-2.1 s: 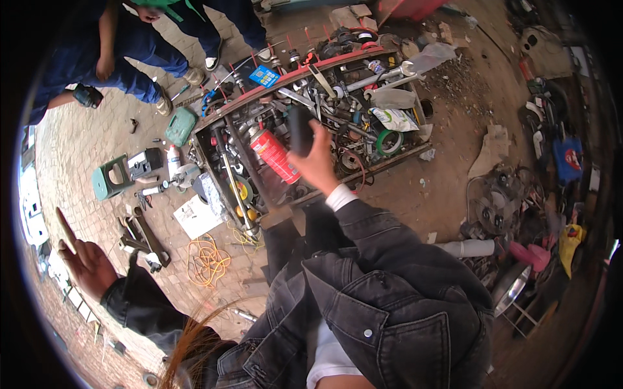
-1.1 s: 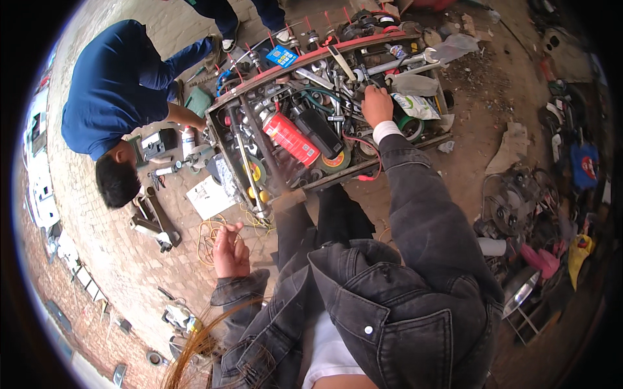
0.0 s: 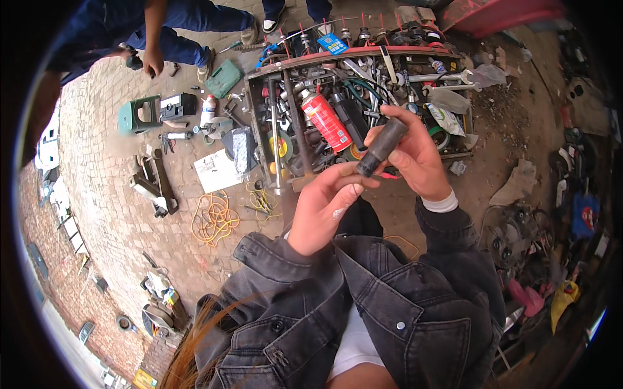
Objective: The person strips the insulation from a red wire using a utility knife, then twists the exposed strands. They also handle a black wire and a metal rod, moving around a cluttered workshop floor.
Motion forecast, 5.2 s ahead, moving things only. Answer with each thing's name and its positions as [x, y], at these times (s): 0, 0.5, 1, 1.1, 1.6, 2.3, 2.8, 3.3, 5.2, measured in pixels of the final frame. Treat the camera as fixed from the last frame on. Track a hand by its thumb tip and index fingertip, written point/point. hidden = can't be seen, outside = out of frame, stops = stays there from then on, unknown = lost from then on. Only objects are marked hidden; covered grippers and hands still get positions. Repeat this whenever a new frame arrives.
dark metal socket: [383, 146] [375, 162] [364, 163] [364, 164] [354, 167] hidden hidden hidden hidden
white printed plastic packet: [446, 120] [446, 120] [446, 120] [446, 120] [446, 120] [444, 120] [438, 114] [440, 100] [461, 131]
left hand: [357, 183]/[366, 166] [348, 183]/[376, 197] [337, 181]/[364, 200] [339, 181]/[363, 199] [338, 183]/[349, 194] [286, 172]/[293, 178] [281, 179]/[287, 179] [279, 184]/[280, 180] [286, 180]/[288, 179]
right hand: [391, 153]/[383, 106] [384, 161]/[378, 124] [385, 147]/[372, 130] [380, 152]/[369, 134] [366, 161]/[364, 146] [448, 140]/[455, 137] [446, 127]/[448, 112] [448, 107]/[451, 96] unknown

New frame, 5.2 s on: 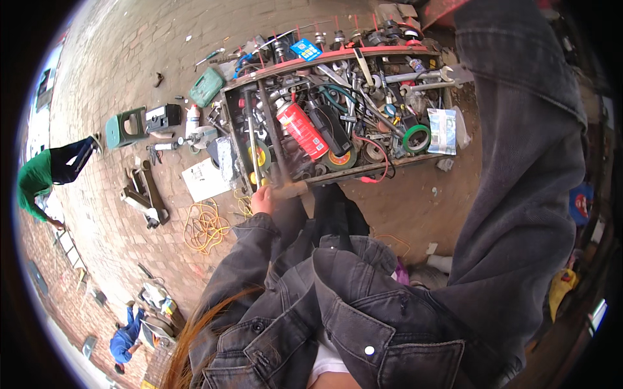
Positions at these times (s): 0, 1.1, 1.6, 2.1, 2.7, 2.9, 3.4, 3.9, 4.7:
wooden-handled brush: [364, 67] [393, 67] [407, 82] [407, 88] stops
left hand: [269, 188]/[271, 187] [274, 188]/[276, 185] [271, 188]/[274, 186] [271, 189]/[275, 188] [271, 188]/[274, 187] [271, 189]/[274, 186] [273, 188]/[276, 186] [278, 188]/[279, 190] [285, 172]/[288, 170]

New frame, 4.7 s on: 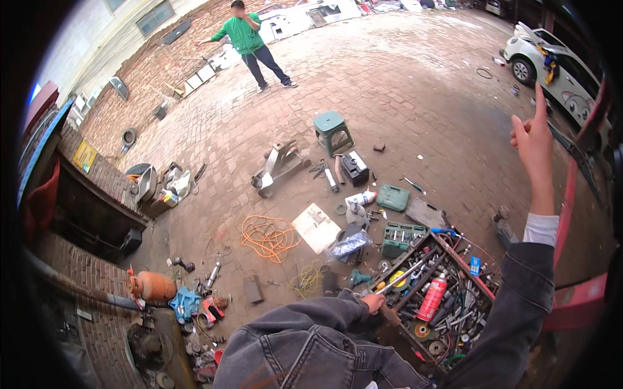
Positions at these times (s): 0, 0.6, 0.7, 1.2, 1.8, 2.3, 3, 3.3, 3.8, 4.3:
left hand: [383, 301]/[383, 302] [383, 301]/[383, 302] [383, 301]/[383, 302] [379, 302]/[378, 304] [347, 301]/[351, 304] [339, 328]/[339, 338] [231, 323]/[233, 328] [222, 365]/[226, 369] [207, 353]/[213, 355] [220, 337]/[227, 339]
right hand: [517, 120]/[537, 86] [515, 147]/[540, 115] [511, 157]/[537, 126] [489, 253]/[509, 238] [402, 327]/[404, 336] [399, 326]/[394, 331] [389, 313]/[385, 313] [359, 297]/[369, 307] [428, 258]/[426, 252] [483, 249]/[476, 243]

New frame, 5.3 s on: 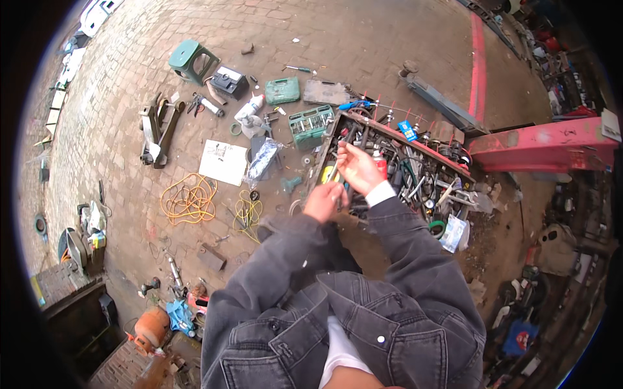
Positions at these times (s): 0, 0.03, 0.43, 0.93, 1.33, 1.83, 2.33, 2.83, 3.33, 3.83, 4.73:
left hand: [338, 191]/[339, 200] [344, 191]/[345, 203] [337, 202]/[340, 212] [315, 211]/[320, 215] [245, 282]/[251, 283] [251, 285]/[261, 285] [222, 257]/[229, 254] [173, 197]/[177, 188] [205, 323]/[208, 320] [251, 377]/[250, 372] [181, 346]/[182, 343]
right hand: [349, 145]/[343, 144] [354, 140]/[348, 140] [375, 95]/[373, 94] [391, 65]/[389, 60] [370, 97]/[367, 90] [327, 140]/[325, 130] [417, 106]/[417, 97] [423, 129]/[423, 121] [276, 159]/[276, 155] [221, 202]/[219, 202] [140, 374]/[139, 372]

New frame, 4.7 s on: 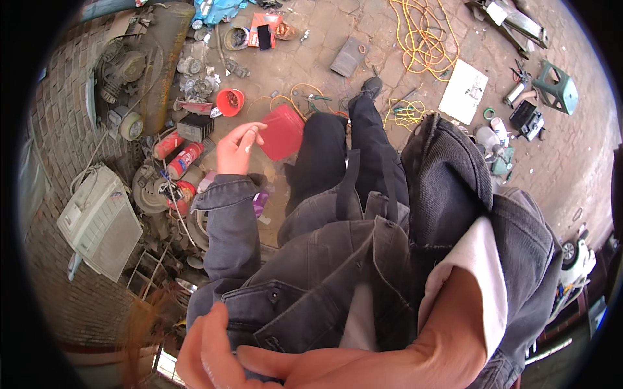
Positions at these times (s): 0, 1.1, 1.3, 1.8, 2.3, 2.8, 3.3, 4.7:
thin red and copper wire: hidden hidden [355, 41] [335, 70] [311, 107] [306, 108] [294, 108] [294, 120]
left hand: [255, 131]/[263, 128] [350, 35]/[350, 38] [351, 34]/[351, 39] [319, 90]/[324, 88] [306, 108]/[308, 106] [302, 108]/[303, 106] [289, 104]/[291, 102] [275, 102]/[272, 100]
right hand: [251, 325]/[242, 315] [344, 50]/[342, 51] [359, 47]/[361, 53] [373, 138]/[377, 145] [243, 172]/[240, 165] [240, 163]/[238, 152] [299, 119]/[298, 115] [294, 129]/[294, 126]

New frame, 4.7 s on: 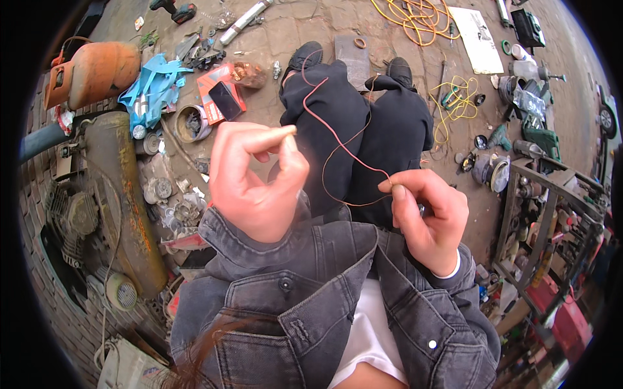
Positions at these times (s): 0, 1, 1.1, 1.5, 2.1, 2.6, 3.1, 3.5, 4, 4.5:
thin red and copper wire: [375, 169] [399, 171] [393, 173] [379, 174] [388, 161] [382, 162] [372, 164] [379, 168] [361, 161] [359, 166]
left hand: [299, 145]/[289, 140] [379, 187]/[389, 168] [374, 184]/[385, 168] [365, 179]/[374, 162] [374, 175]/[379, 160] [372, 175]/[375, 154] [363, 161]/[362, 149] [369, 160]/[372, 154] [353, 143]/[353, 144] [312, 118]/[307, 122]
right hand: [390, 195]/[386, 185] [401, 176]/[409, 172] [398, 180]/[405, 172] [386, 188]/[388, 176] [399, 176]/[402, 162] [387, 179]/[392, 166] [380, 178]/[385, 174] [384, 178]/[387, 174] [371, 179]/[372, 169] [386, 180]/[384, 175]

